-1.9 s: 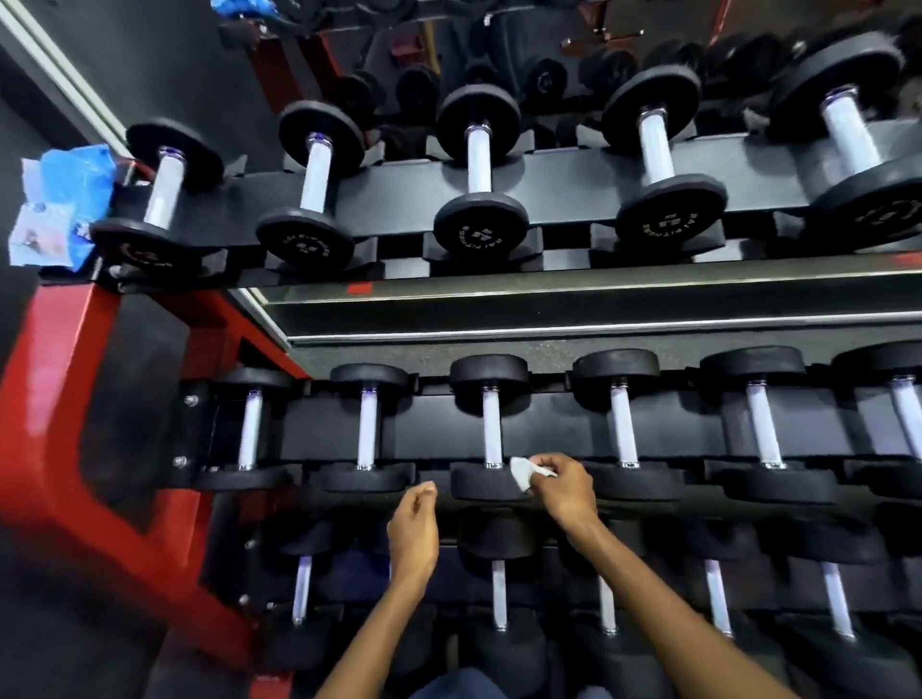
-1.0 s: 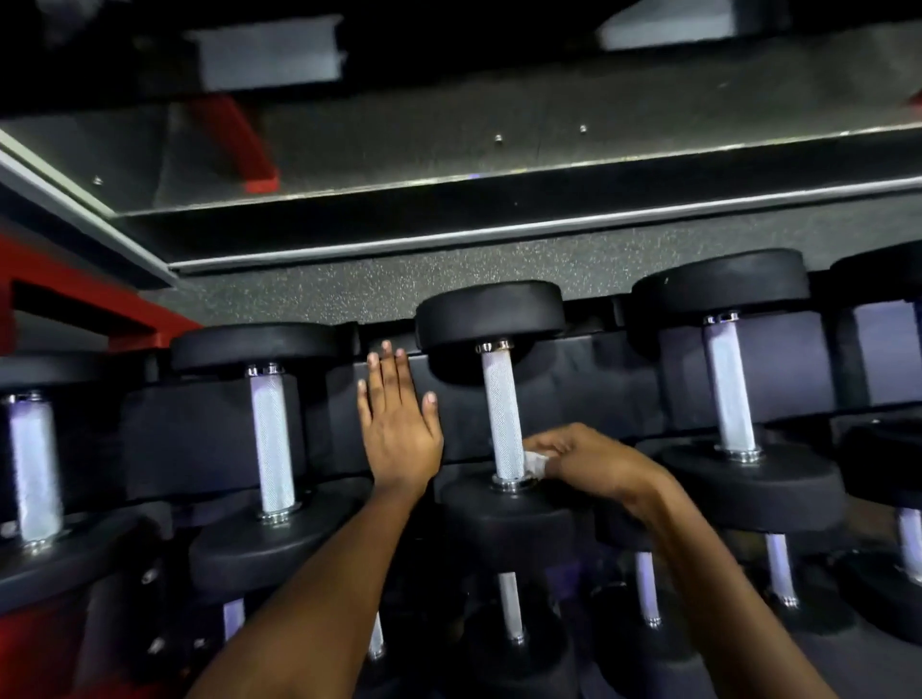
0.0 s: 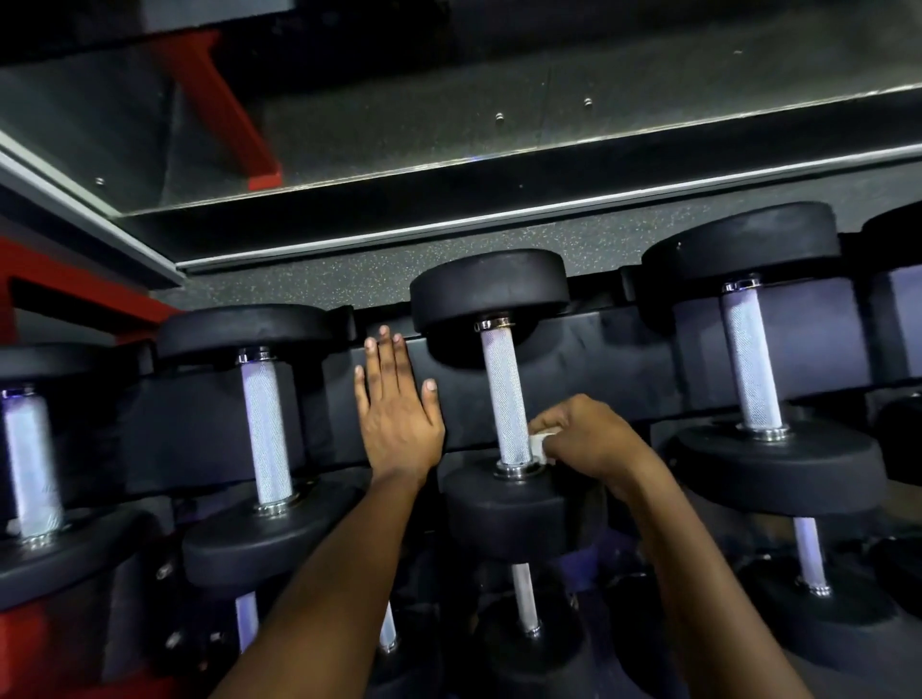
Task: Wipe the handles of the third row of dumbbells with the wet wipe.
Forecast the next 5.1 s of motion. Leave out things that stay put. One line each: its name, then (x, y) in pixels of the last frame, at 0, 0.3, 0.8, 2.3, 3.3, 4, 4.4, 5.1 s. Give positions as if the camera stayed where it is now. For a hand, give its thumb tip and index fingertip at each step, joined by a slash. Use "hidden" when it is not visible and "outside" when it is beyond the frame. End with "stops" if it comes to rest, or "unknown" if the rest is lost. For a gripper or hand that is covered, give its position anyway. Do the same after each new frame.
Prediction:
white wet wipe: (542, 445) (544, 454) hidden (545, 440) hidden (504, 440) (534, 431) (538, 434)
right hand: (548, 450)/(518, 442) (558, 455)/(534, 453) (482, 451)/(471, 449) (525, 463)/(520, 453) (472, 464)/(469, 469) (524, 450)/(507, 440) (530, 426)/(515, 429) (525, 437)/(521, 428)

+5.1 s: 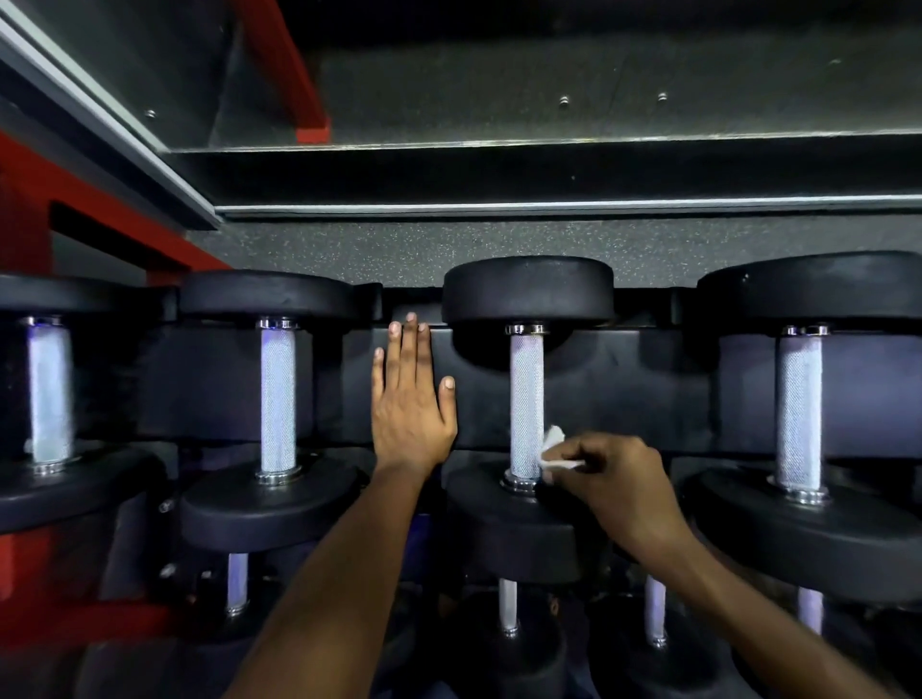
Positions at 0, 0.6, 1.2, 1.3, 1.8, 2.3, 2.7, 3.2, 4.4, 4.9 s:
white wet wipe: (555, 453) (518, 348) (503, 371) (500, 376) (540, 417) (588, 466) (512, 362) (563, 370) (505, 341) (527, 372)
right hand: (541, 453)/(538, 444) (528, 409)/(519, 396) (541, 383)/(514, 376) (534, 420)/(520, 406) (478, 423)/(477, 413) (611, 452)/(569, 449) (542, 367)/(511, 361) (564, 364)/(558, 353) (543, 356)/(532, 341) (538, 380)/(516, 353)

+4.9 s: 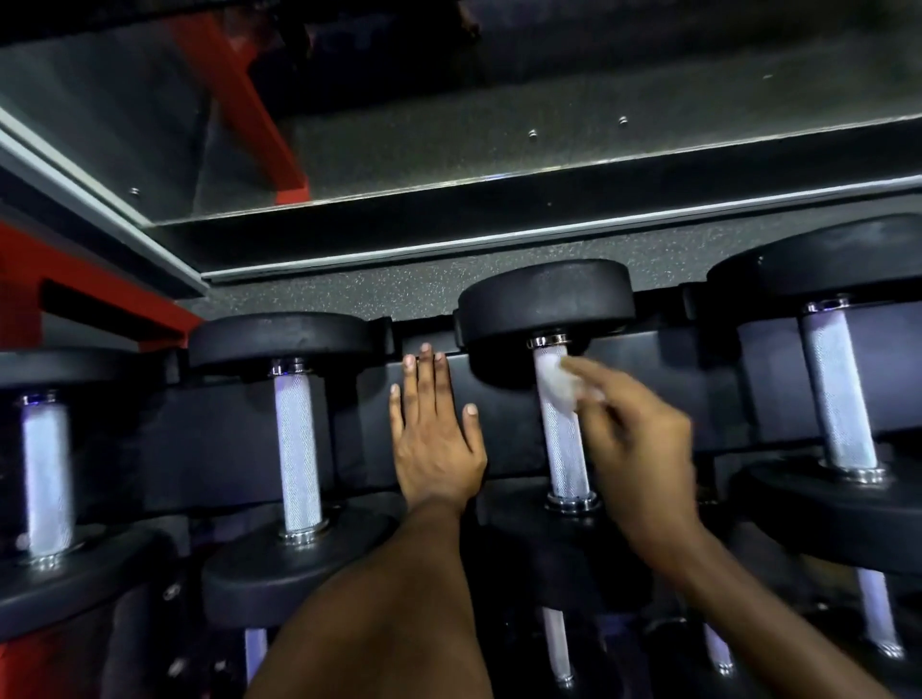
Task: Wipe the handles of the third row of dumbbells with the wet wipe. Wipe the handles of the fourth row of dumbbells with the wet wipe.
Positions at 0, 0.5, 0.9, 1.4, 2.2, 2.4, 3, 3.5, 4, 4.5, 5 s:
white wet wipe: (562, 380) (592, 370) (612, 363) (525, 361) (569, 356) (583, 358) (576, 595) hidden hidden hidden hidden
left hand: (462, 403)/(428, 354) (461, 401)/(429, 354) (461, 405)/(428, 357) (461, 403)/(428, 356) (463, 403)/(428, 355) (465, 402)/(430, 359) (501, 548)/(534, 494) unknown
right hand: (574, 388)/(547, 362) (552, 376)/(538, 378) (620, 370)/(596, 356) (585, 358)/(535, 352) (553, 350)/(555, 360) (578, 360)/(561, 344) outside/(579, 604) unknown

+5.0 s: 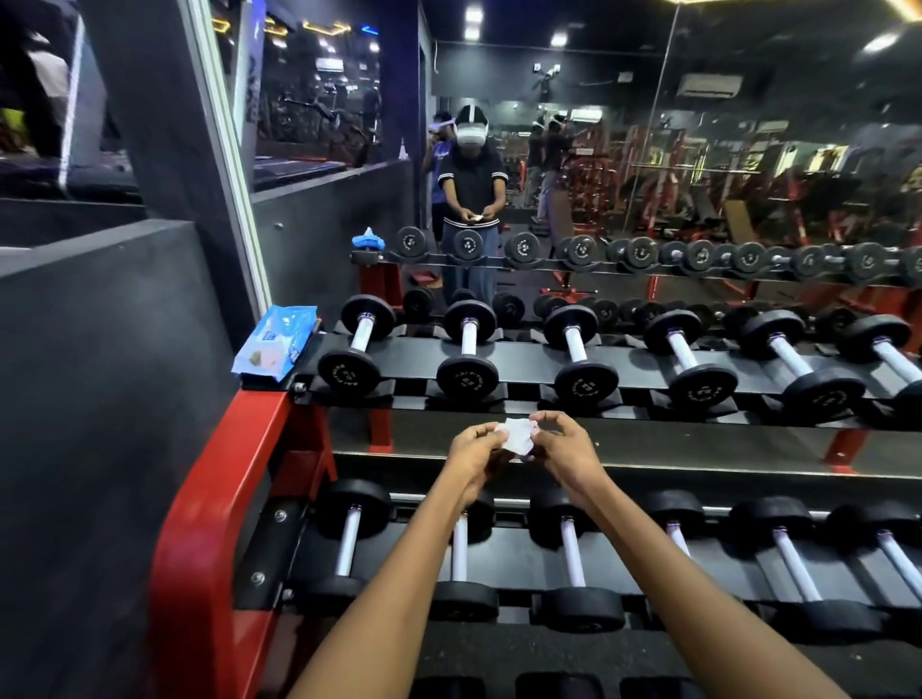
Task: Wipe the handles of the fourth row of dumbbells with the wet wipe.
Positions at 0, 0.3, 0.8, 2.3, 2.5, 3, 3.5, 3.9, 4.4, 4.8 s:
white wet wipe: (517, 435) (503, 436) (509, 422) (519, 417) (524, 414) (524, 405) (522, 419) (528, 425) (533, 485) (508, 532)
left hand: (502, 432)/(509, 431) (511, 452)/(503, 433) (508, 439)/(509, 439) (513, 405)/(514, 399) (516, 395)/(516, 398) (519, 418)/(520, 406) (510, 413)/(514, 413) (518, 422)/(521, 423) (462, 481)/(472, 480) (422, 534)/(405, 527)
right hand: (532, 441)/(529, 425) (523, 442)/(516, 434) (537, 415)/(524, 421) (522, 414)/(523, 409) (529, 402)/(528, 402) (533, 411)/(532, 396) (541, 413)/(531, 411) (520, 423)/(520, 421) (534, 481)/(532, 482) (511, 530)/(505, 524)

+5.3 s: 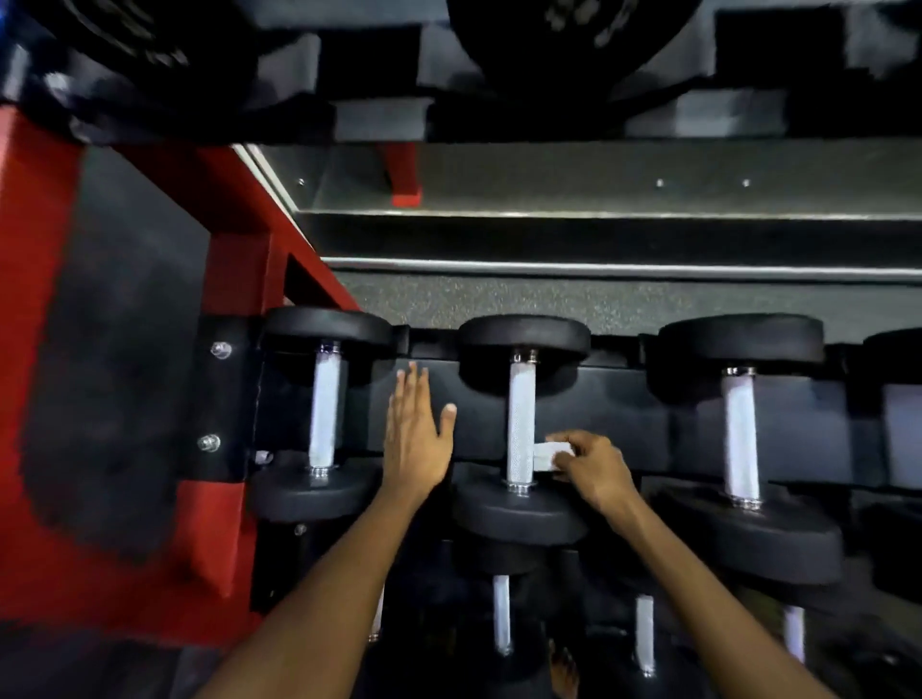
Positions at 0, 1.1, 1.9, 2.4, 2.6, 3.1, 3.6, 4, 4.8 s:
white wet wipe: (550, 455) (523, 470) (519, 484) (541, 471) (502, 469) (541, 422) (545, 466) hidden hidden
right hand: (555, 464)/(538, 449) (542, 480)/(521, 487) (564, 494)/(520, 486) (540, 492)/(510, 466) (519, 493)/(497, 466) (541, 437)/(522, 423) (553, 442)/(533, 432) (543, 421)/(524, 419) (487, 437)/(485, 433)

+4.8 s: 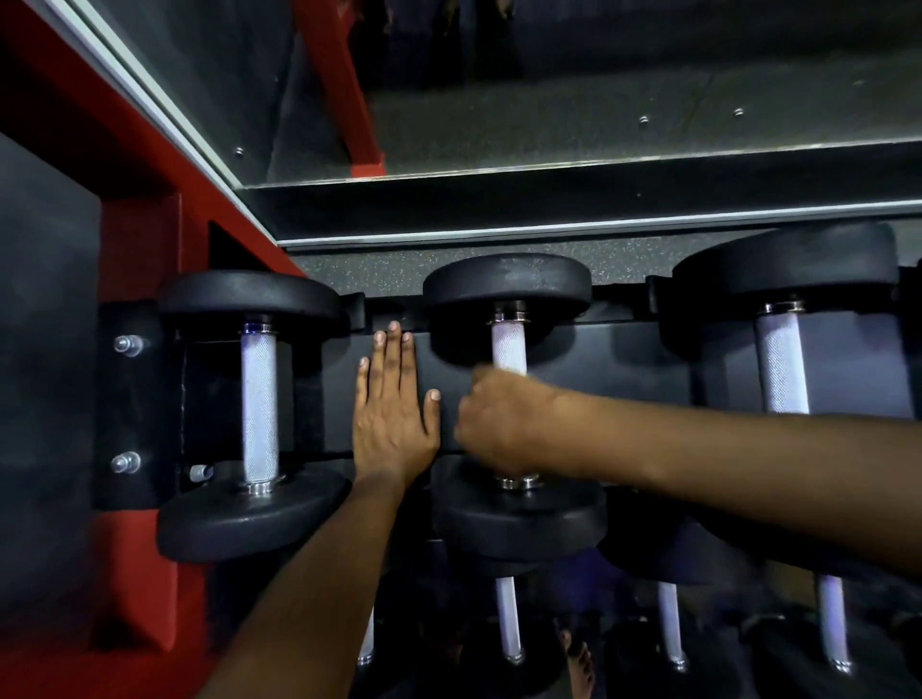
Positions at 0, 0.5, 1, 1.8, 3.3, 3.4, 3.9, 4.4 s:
white wet wipe: hidden (566, 425) (499, 447) (536, 322) (526, 351) (449, 342) (512, 342) (564, 342)
right hand: (471, 420)/(469, 416) (575, 424)/(541, 420) (524, 471)/(504, 455) (489, 327)/(497, 323) (526, 341)/(512, 327) (461, 365)/(438, 358) (513, 343)/(508, 346) (579, 351)/(564, 336)

